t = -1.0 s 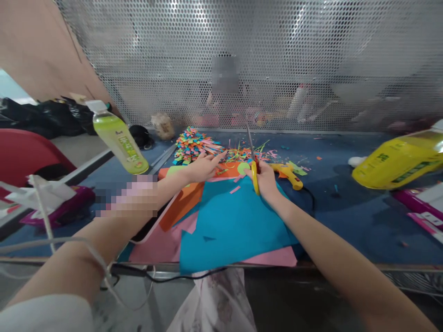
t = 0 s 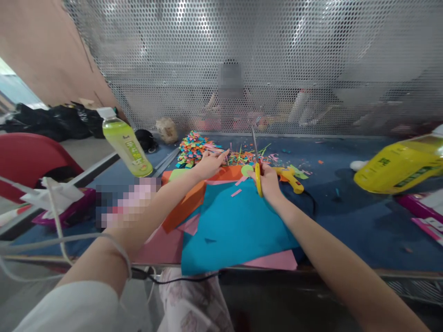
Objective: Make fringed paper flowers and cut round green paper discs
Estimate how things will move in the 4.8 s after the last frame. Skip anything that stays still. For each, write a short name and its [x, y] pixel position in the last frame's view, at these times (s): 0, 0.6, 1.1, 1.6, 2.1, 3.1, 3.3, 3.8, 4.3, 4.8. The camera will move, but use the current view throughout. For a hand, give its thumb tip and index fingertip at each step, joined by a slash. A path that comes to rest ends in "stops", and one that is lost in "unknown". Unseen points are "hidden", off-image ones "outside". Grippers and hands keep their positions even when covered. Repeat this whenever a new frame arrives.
yellow-handled scissors: [251, 168] [246, 172] [245, 172] [246, 173] [250, 170] [245, 175] stops
round green paper disc: [242, 173] [238, 176] [234, 178] [234, 177] [229, 169] [215, 149] [219, 152] stops
left hand: [221, 167]/[228, 151] [235, 177]/[233, 180] [227, 173]/[227, 175] unknown

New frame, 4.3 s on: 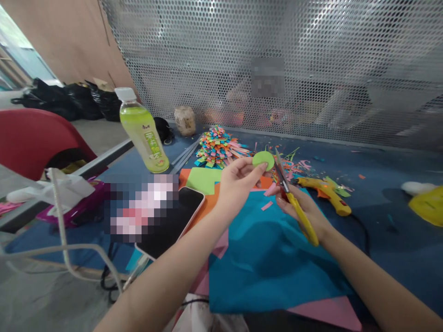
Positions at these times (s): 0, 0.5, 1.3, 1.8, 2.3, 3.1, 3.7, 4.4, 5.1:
left hand: [271, 164]/[265, 164] [274, 165]/[270, 168] [273, 164]/[266, 166] [269, 162]/[262, 166] [262, 158]/[255, 163] [263, 160]/[256, 163] [263, 161]/[257, 162] [261, 160]/[258, 159] [256, 158]/[256, 157]

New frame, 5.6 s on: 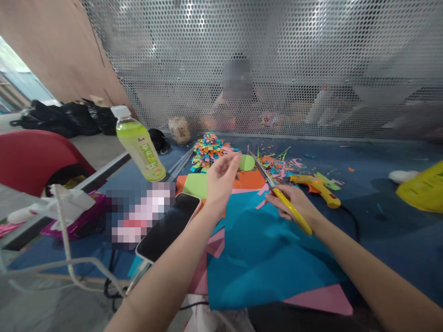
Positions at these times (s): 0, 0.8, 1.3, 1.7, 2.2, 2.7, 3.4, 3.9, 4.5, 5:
left hand: [242, 156]/[242, 156] [250, 163]/[246, 164] [249, 164]/[244, 164] [244, 161]/[242, 159] [245, 161]/[242, 161] [246, 160]/[240, 155] [253, 166]/[245, 165] [246, 163]/[241, 163] [247, 163]/[242, 163] [253, 165]/[246, 166]

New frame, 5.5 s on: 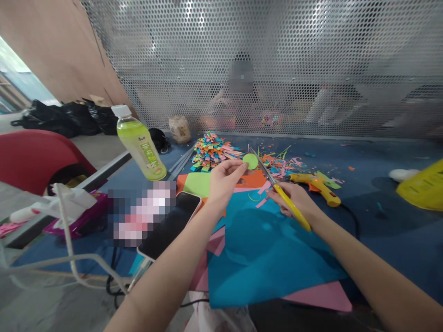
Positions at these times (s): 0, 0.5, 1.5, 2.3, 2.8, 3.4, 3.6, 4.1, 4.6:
left hand: [251, 162]/[245, 164] [248, 161]/[243, 162] [246, 160]/[242, 161] [244, 159]/[242, 157] [252, 165]/[247, 165] [246, 160]/[241, 160] [247, 161]/[244, 161] [243, 158]/[239, 158] [243, 160]/[241, 158]

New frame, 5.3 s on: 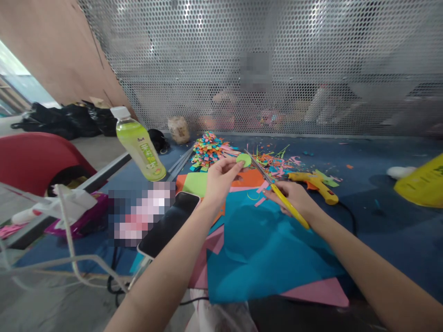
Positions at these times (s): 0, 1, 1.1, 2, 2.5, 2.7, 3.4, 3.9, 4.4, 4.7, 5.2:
left hand: [247, 161]/[242, 162] [242, 160]/[239, 160] [243, 160]/[240, 161] [243, 161]/[240, 161] [244, 161]/[238, 161] [249, 163]/[242, 164] [256, 165]/[245, 168] [254, 165]/[250, 168] [253, 163]/[247, 168] stops

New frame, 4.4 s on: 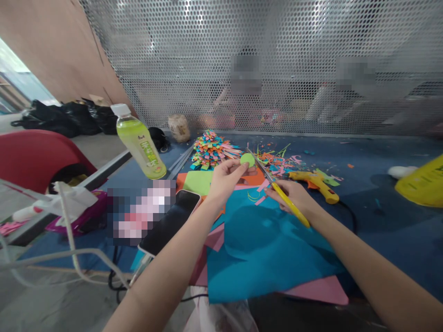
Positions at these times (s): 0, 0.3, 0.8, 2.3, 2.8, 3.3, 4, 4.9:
left hand: [254, 162]/[248, 166] [254, 162]/[247, 166] [252, 160]/[245, 165] [249, 160]/[245, 164] [248, 159]/[243, 163] [244, 157]/[239, 160] [248, 159]/[244, 161] [249, 160]/[244, 163]

